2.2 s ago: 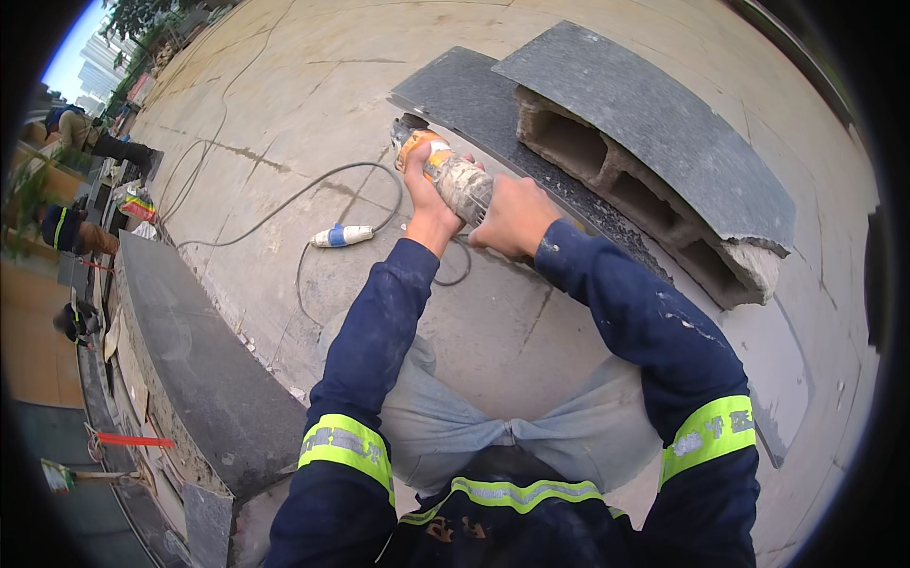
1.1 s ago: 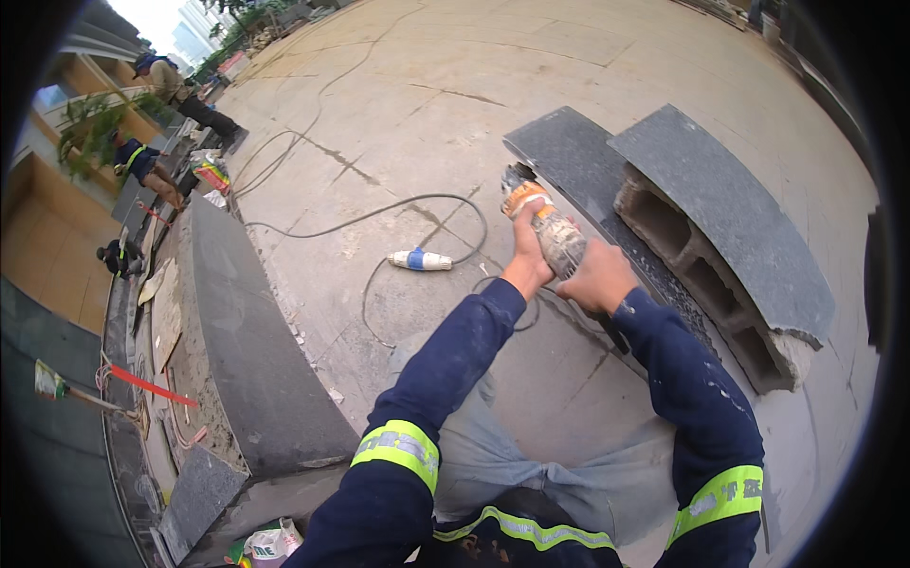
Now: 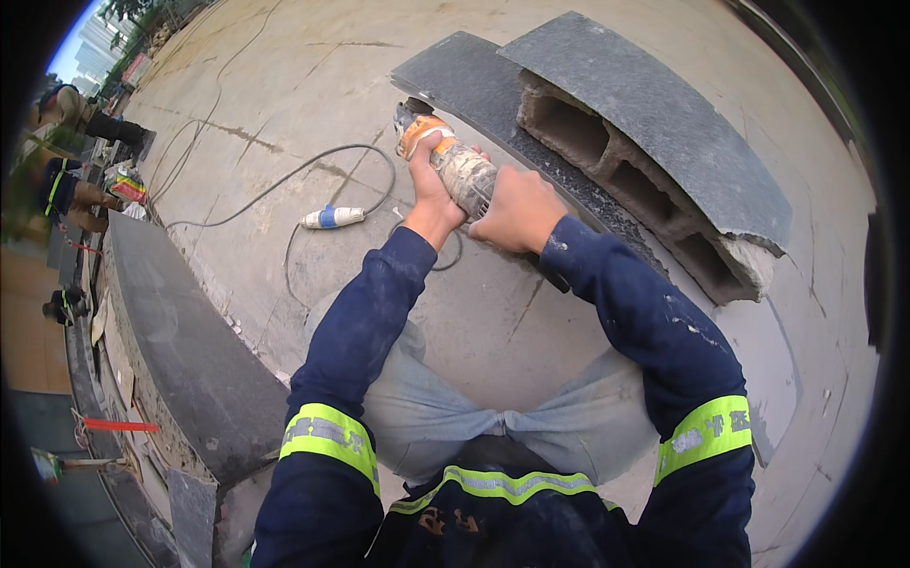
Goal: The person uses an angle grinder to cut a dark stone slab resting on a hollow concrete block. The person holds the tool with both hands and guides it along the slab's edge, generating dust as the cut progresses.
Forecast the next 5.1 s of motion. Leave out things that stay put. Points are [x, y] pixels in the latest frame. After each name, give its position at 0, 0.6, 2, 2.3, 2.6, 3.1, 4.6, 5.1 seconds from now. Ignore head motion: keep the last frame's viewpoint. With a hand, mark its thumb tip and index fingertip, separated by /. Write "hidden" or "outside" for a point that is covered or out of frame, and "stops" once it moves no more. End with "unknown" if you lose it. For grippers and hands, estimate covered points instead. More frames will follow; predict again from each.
orange angle grinder: [452, 160] [445, 154] [467, 173] [463, 168] [456, 159] [450, 153] [470, 173] [466, 171]
left hand: [436, 131]/[465, 143] [432, 127]/[458, 136] [450, 148]/[485, 158] [446, 141]/[483, 153] [440, 134]/[472, 145] [434, 126]/[461, 135] [453, 145]/[486, 156] [448, 142]/[484, 155]
right hand: [487, 229]/[507, 193] [477, 213]/[499, 180] unknown

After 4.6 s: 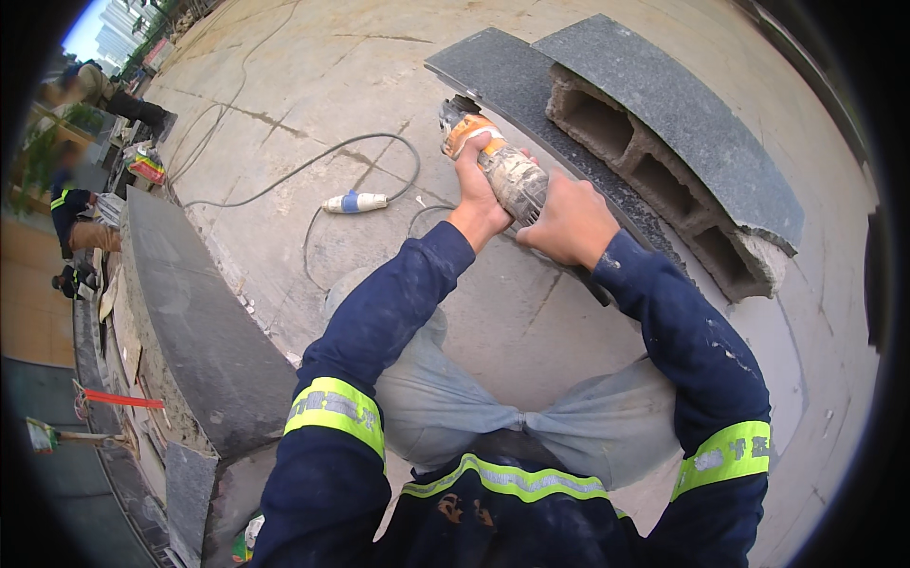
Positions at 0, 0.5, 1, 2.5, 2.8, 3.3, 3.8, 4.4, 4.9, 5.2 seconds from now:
orange angle grinder: [499, 159] [495, 157] [484, 145] [498, 156] [501, 159] [502, 161] [492, 154] [484, 144] [487, 146] [494, 153]
left hand: [484, 132]/[514, 145] [479, 129]/[513, 144] [472, 120]/[498, 132] [481, 129]/[511, 141] [485, 131]/[514, 144] [487, 134]/[519, 149] [476, 125]/[505, 140] [469, 117]/[493, 128] [471, 119]/[499, 133] [478, 125]/[506, 139]
right hand: [534, 231]/[555, 199] [534, 227]/[553, 195] [522, 210]/[542, 180] [531, 228]/[554, 194] [536, 233]/[559, 198] [539, 234]/[560, 204] [518, 226]/[544, 207] [506, 208]/[530, 187] [512, 214]/[535, 190] [519, 224]/[545, 198]

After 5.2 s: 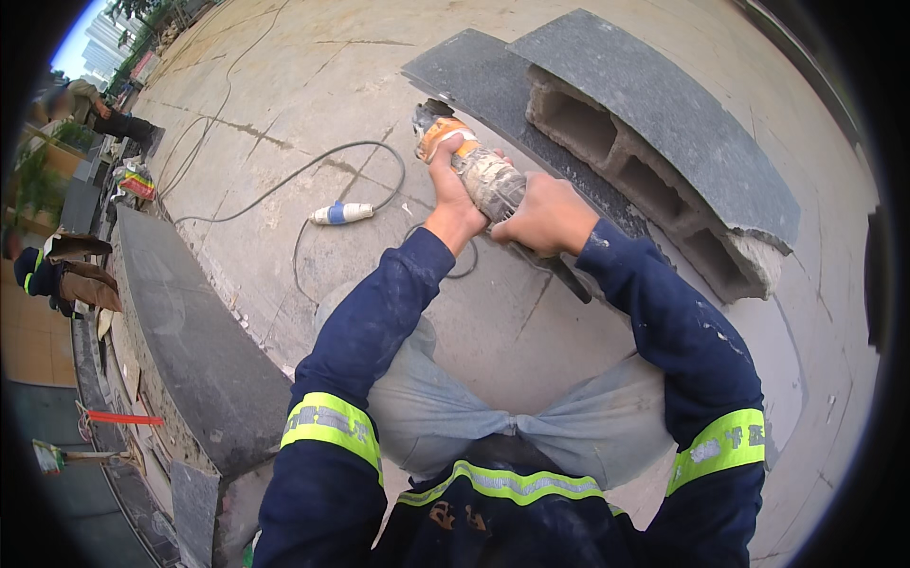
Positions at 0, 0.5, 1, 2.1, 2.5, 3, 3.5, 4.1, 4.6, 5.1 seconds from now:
orange angle grinder: [475, 162] [485, 173] [492, 178] [469, 156] [466, 152] [476, 163] [486, 173] [495, 181] [494, 181] [481, 168]
left hand: [457, 134]/[488, 146] [465, 143]/[502, 158] [474, 149]/[509, 163] [452, 128]/[478, 137] [450, 125]/[475, 136] [457, 133]/[489, 146] [467, 142]/[501, 155] [476, 150]/[512, 163] [473, 149]/[505, 161] [463, 138]/[493, 149]
right hand: [503, 235]/[530, 205] [513, 250]/[542, 217] [523, 260]/[552, 226] [495, 224]/[521, 199] [489, 219]/[517, 195] [505, 233]/[530, 204] [517, 249]/[543, 214] [526, 259]/[556, 226] [523, 258]/[555, 228] [513, 241]/[540, 215]

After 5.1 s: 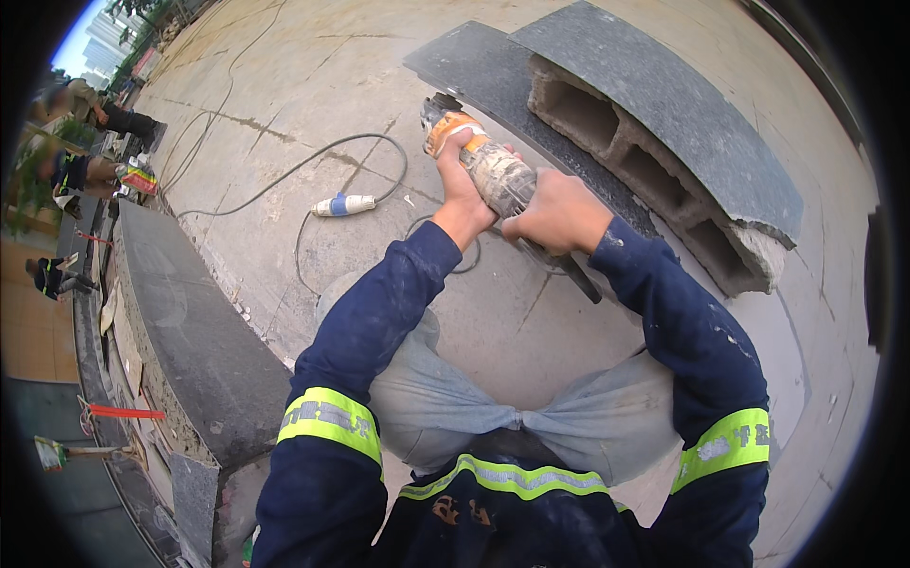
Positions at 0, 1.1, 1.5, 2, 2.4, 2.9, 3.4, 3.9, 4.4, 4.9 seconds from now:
orange angle grinder: [483, 158] [477, 152] [487, 163] [496, 172] [500, 176] [498, 175] [489, 165] [479, 152] [474, 148] [482, 156]
left hand: [465, 129]/[495, 140] [461, 122]/[487, 133] [469, 132]/[502, 145] [478, 140]/[513, 153] [482, 145]/[519, 159] [479, 144]/[516, 157] [469, 133]/[502, 145] [461, 125]/[490, 134] [457, 119]/[485, 130] [464, 127]/[493, 136]
right hand: [515, 231]/[542, 205] [505, 221]/[532, 193] [516, 238]/[546, 207] [525, 250]/[557, 216] [529, 258]/[561, 222] [530, 255]/[563, 221] [520, 240]/[549, 208] [507, 223]/[539, 193] [500, 215]/[529, 189] [513, 229]/[541, 198]

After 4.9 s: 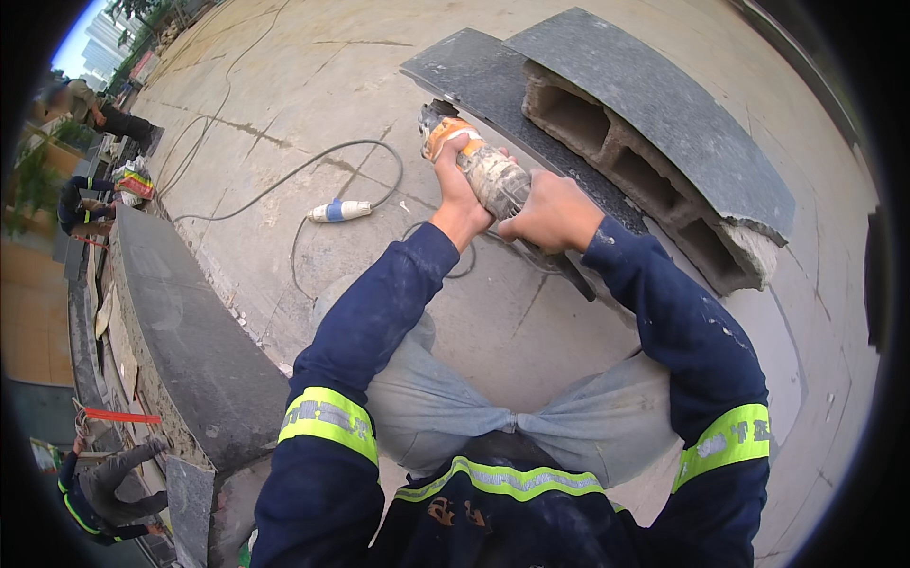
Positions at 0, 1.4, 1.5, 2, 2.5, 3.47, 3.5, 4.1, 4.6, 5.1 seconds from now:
orange angle grinder: [479, 162] [503, 186] [500, 186] [489, 174] [477, 163] [483, 173] [483, 174] [498, 183] stops
left hand: [461, 133]/[490, 142] [483, 155]/[521, 170] [481, 153]/[518, 169] [468, 143]/[499, 155] [460, 135]/[483, 142] [465, 142]/[493, 154] [466, 143]/[494, 155] [476, 149]/[512, 163] stops
right hand: [509, 233]/[537, 202] [534, 267]/[567, 233] [533, 264]/[565, 232] [521, 251]/[547, 224] [509, 237]/[535, 209] [513, 246]/[542, 218] [514, 247]/[543, 219] [528, 261]/[556, 227] [533, 269]/[563, 233] [535, 266]/[563, 233]

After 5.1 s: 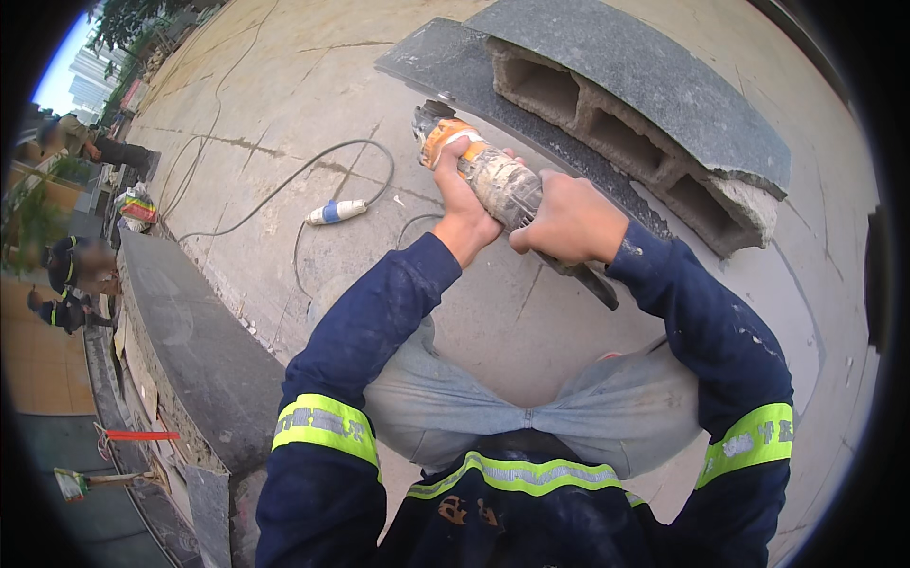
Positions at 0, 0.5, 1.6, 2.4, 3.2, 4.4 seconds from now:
orange angle grinder: [483, 168] [470, 156] [466, 152] [487, 166] [499, 176] [467, 151]
left hand: [460, 135]/[499, 147] [446, 127]/[482, 136] [444, 123]/[479, 134] [463, 137]/[499, 146] [473, 144]/[511, 155] [447, 125]/[480, 134]
right hand: [523, 242]/[551, 208] [508, 225]/[534, 193] [501, 219]/[529, 185] [524, 243]/[552, 203] [537, 257]/[566, 217] [505, 220]/[529, 189]

